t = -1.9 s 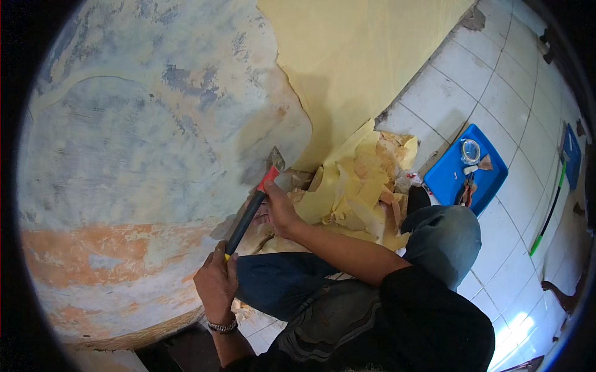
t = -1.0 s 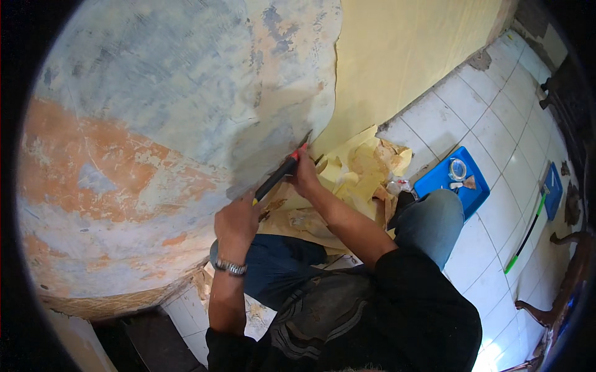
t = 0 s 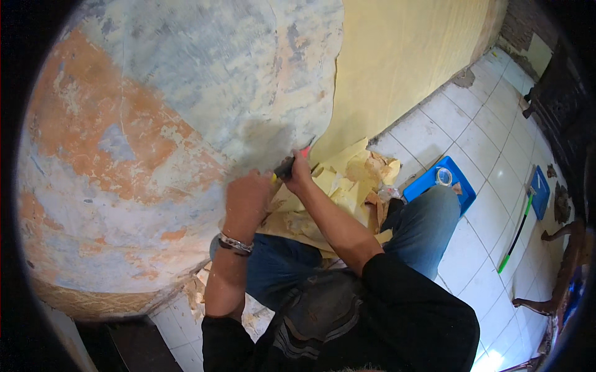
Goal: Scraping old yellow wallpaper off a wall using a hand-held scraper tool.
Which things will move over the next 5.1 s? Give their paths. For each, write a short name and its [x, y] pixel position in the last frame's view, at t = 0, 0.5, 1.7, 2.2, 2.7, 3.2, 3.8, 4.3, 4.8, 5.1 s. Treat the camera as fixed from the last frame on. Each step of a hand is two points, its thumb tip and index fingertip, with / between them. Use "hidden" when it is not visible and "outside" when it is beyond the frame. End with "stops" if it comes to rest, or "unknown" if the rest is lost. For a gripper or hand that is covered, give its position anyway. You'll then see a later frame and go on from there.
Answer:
long scraper with red, black and yellow handle: [287, 168] [295, 164] [297, 156] [292, 163] [295, 169] [298, 178] [313, 178] [326, 192] [317, 213] [315, 207]
yellow wallpaper sheet: [377, 79] [377, 79] [377, 79] [377, 79] [377, 79] [377, 79] [377, 79] [377, 79] [366, 89] [364, 95]
pile of torn yellow wallpaper scraps: [345, 191] [345, 191] [350, 209] [354, 182] stops
left hand: [266, 187]/[267, 174] [276, 184]/[277, 170] [278, 174]/[278, 160] [273, 177]/[274, 170] [280, 177]/[279, 171] [290, 189]/[283, 187] [305, 187]/[302, 187] [331, 168]/[317, 162] [335, 157]/[331, 156] [329, 158]/[327, 152]
right hand: [293, 149]/[285, 157] [299, 147]/[296, 153] [333, 238]/[337, 234] [301, 164]/[289, 171] [300, 158]/[293, 163] [302, 171]/[296, 173] [312, 176]/[307, 179] [326, 185]/[323, 187] [316, 200]/[313, 203] [314, 202]/[310, 205]

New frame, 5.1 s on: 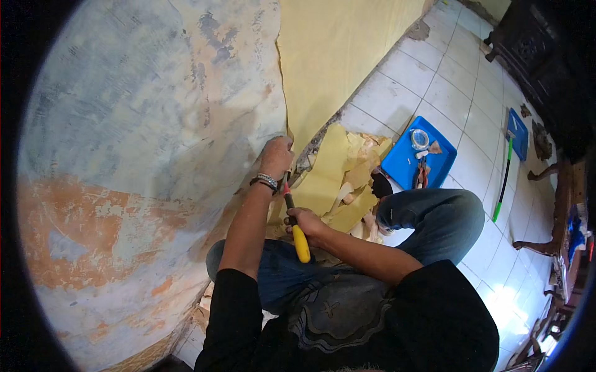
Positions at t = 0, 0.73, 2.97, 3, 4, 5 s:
long scraper with red, black and yellow handle: [292, 212] [279, 193] [295, 154] [297, 153] [241, 104] [273, 119]
yellow wallpaper sheet: [319, 76] [318, 81] [331, 45] [334, 44] [343, 33] [357, 26]
left hand: [292, 152]/[288, 146] [291, 153]/[290, 146] [330, 145]/[332, 147] [331, 144]/[333, 147] [311, 162]/[307, 163] [242, 183]/[249, 169]
right hand: [289, 208]/[286, 211] [275, 180]/[272, 181] [292, 166]/[297, 152] [294, 165]/[302, 145] [229, 97]/[276, 73] [263, 126]/[290, 100]

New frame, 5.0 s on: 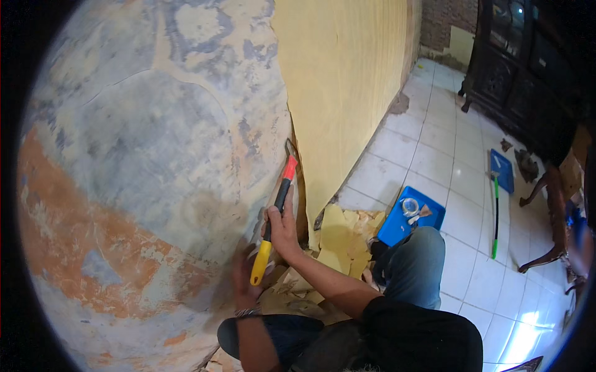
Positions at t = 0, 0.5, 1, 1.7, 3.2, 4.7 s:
long scraper with red, black and yellow handle: [278, 204] [265, 209] [249, 195] [262, 197] [270, 195] [285, 202]
left hand: [253, 257]/[258, 246] [253, 257]/[243, 254] [231, 249]/[221, 238] [240, 249]/[231, 240] [265, 254]/[253, 240] [281, 244]/[269, 234]
right hand: [271, 210]/[291, 188] [291, 189]/[303, 172] [281, 190]/[277, 193] [264, 192]/[258, 198] [273, 178]/[260, 187] [287, 178]/[277, 188]

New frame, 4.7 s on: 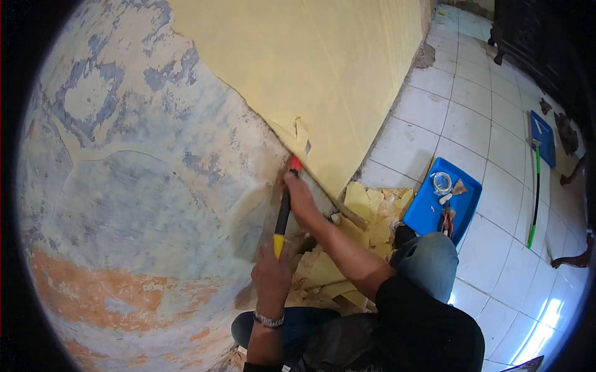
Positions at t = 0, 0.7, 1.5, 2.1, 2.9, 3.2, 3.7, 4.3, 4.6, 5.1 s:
long scraper with red, black and yellow handle: [285, 205] [282, 197] [282, 197] [289, 201] [258, 224] [268, 228] [282, 205] [290, 190] [284, 198] [294, 180]
yellow wallpaper sheet: [335, 139] [335, 139] [333, 129] [337, 116] [326, 163] [326, 163] [334, 173] [330, 175] [331, 171] [333, 171]
left hand: [282, 253]/[270, 242] [278, 249]/[264, 239] [276, 253]/[263, 241] [279, 254]/[265, 241] [252, 286]/[239, 274] [261, 284]/[251, 273] [274, 259]/[263, 247] [284, 239]/[271, 228] [279, 248]/[266, 237] [287, 231]/[274, 220]
right hand: [286, 175]/[279, 186] [283, 204]/[296, 200] [314, 148]/[318, 151] [312, 134]/[315, 128] [281, 211]/[288, 204] [302, 190]/[310, 179] [340, 178]/[345, 184] [329, 183]/[335, 190] [337, 182]/[343, 190] [335, 184]/[342, 192]

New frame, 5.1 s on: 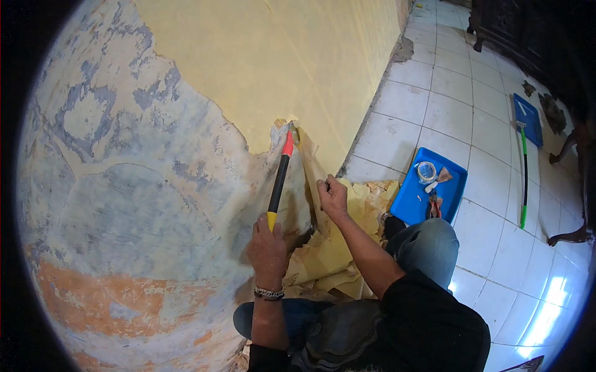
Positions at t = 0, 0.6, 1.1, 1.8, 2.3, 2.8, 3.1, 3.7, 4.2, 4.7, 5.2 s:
long scraper with red, black and yellow handle: [280, 179] [278, 179] [278, 173] [280, 169] [280, 164] [288, 160] [290, 152] [283, 152] [287, 146] [298, 139] [294, 141]
yellow wallpaper sheet: [317, 167] [321, 165] [322, 165] [326, 162] [317, 159] [300, 186] stops
left hand: [278, 227]/[265, 218] [271, 229]/[260, 219] [272, 221]/[261, 211] [273, 220]/[261, 208] [271, 211]/[260, 200] [283, 213]/[273, 195] [286, 199]/[276, 178] [287, 200]/[274, 175] [287, 188]/[275, 161] [291, 183]/[284, 158] [294, 181]/[285, 158]
right hand: [321, 180]/[329, 188] [322, 179]/[327, 182] [328, 166]/[335, 171] [329, 167]/[335, 173] [326, 171]/[331, 174] [280, 172]/[276, 178] [283, 156]/[279, 163] [279, 153]/[274, 165] [283, 148]/[277, 158] [286, 145]/[282, 154] [287, 144]/[286, 153]

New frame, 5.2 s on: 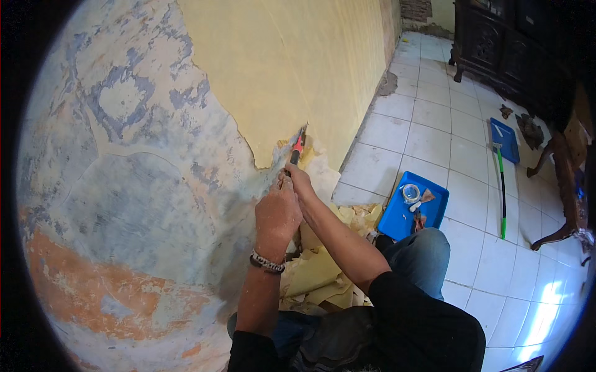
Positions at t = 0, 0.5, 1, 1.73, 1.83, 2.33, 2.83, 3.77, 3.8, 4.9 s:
long scraper with red, black and yellow handle: [294, 159] [302, 156] [301, 162] [294, 168] [305, 159] [318, 175] [318, 192] [309, 206] [308, 203] [296, 189]
left hand: [294, 193]/[287, 173] [294, 189]/[290, 169] [295, 199]/[289, 179] [290, 201]/[284, 189] [298, 192]/[295, 177] [330, 211]/[318, 195] [316, 202]/[303, 195] [317, 204]/[305, 194] [318, 205]/[305, 194] [340, 200]/[328, 187]
right hand: [286, 162]/[285, 170] [289, 158]/[286, 165] [289, 167]/[287, 175] [284, 172]/[282, 180] [294, 162]/[291, 169] [316, 174]/[312, 183] [316, 187]/[310, 196] [306, 198]/[306, 193] [305, 196]/[309, 189] [291, 182]/[290, 189]

